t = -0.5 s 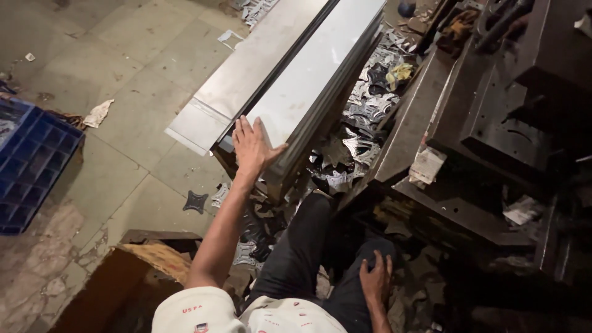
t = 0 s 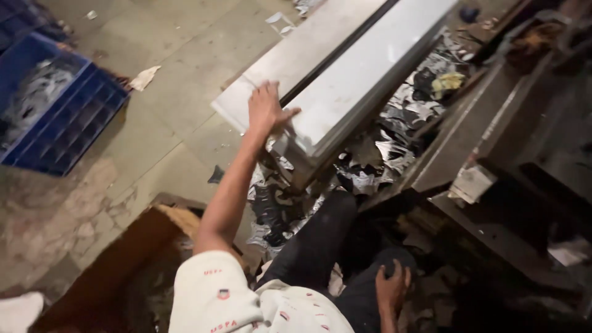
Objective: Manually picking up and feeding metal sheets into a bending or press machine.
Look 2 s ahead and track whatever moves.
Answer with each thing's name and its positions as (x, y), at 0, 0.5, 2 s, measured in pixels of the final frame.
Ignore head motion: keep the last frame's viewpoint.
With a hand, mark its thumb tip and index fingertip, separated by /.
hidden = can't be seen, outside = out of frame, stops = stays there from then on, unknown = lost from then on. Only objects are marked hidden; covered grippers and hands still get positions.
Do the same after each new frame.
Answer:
long grey metal sheet: (313, 44) (307, 46) (334, 36)
left hand: (299, 112)/(274, 83) (279, 101)/(250, 63) (297, 123)/(269, 93)
right hand: (382, 264)/(394, 260) (382, 264)/(394, 261) (371, 256)/(381, 251)

